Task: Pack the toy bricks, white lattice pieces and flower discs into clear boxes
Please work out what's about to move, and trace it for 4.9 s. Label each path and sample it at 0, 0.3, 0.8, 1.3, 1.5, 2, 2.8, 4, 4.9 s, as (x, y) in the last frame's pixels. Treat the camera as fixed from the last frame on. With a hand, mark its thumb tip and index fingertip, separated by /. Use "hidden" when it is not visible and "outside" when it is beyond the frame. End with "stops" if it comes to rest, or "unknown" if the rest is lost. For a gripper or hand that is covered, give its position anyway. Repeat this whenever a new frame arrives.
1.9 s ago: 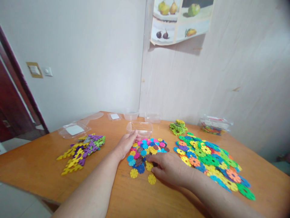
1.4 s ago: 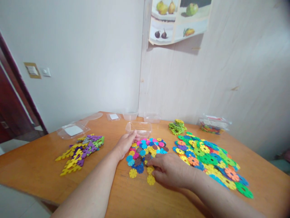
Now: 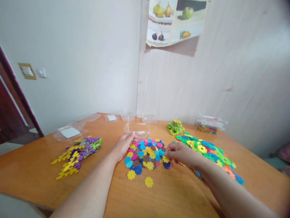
right hand: (166, 156)/(170, 157) (167, 160)/(170, 158) (169, 171)/(168, 163) (161, 164)/(162, 158) (155, 169)/(150, 164) (160, 160)/(162, 161) (161, 169)/(160, 170) (168, 158)/(173, 160) (153, 162)/(155, 161)

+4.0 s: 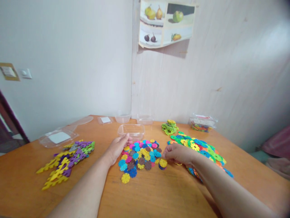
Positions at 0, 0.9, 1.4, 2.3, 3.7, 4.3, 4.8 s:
brown flower disc: (148, 165) (147, 164) (162, 159) (162, 163) hidden hidden hidden
brown flower disc: (159, 150) (159, 150) (159, 150) (159, 150) hidden (162, 163) (162, 163)
right hand: (163, 158)/(168, 160) (147, 164)/(150, 162) (163, 155)/(165, 157) (162, 155)/(166, 159) unknown

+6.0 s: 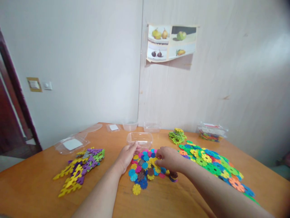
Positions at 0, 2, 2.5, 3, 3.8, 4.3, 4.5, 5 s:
yellow flower disc: (154, 162) (173, 172) (173, 172) (173, 172) (173, 172) hidden hidden hidden
pink flower disc: hidden hidden hidden (160, 155) (168, 158) (174, 170) stops
left hand: (138, 141)/(141, 148) (124, 139)/(126, 146) unknown
right hand: (158, 162)/(158, 159) (163, 156)/(161, 152) (165, 158)/(162, 154) (158, 161)/(157, 157) (171, 163)/(169, 161) (177, 184)/(171, 167) (176, 183)/(173, 172) (176, 185)/(174, 174)

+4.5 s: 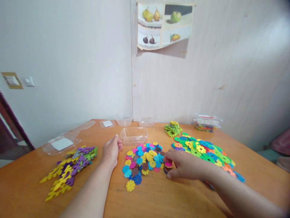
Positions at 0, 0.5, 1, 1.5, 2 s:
left hand: (118, 135)/(120, 142) (119, 135)/(120, 142) (119, 135)/(121, 142) (127, 145)/(126, 147) (134, 156)/(132, 152)
right hand: (171, 177)/(167, 166) (170, 178)/(168, 168) (171, 188)/(177, 195) (168, 201)/(174, 206) (168, 199)/(174, 204)

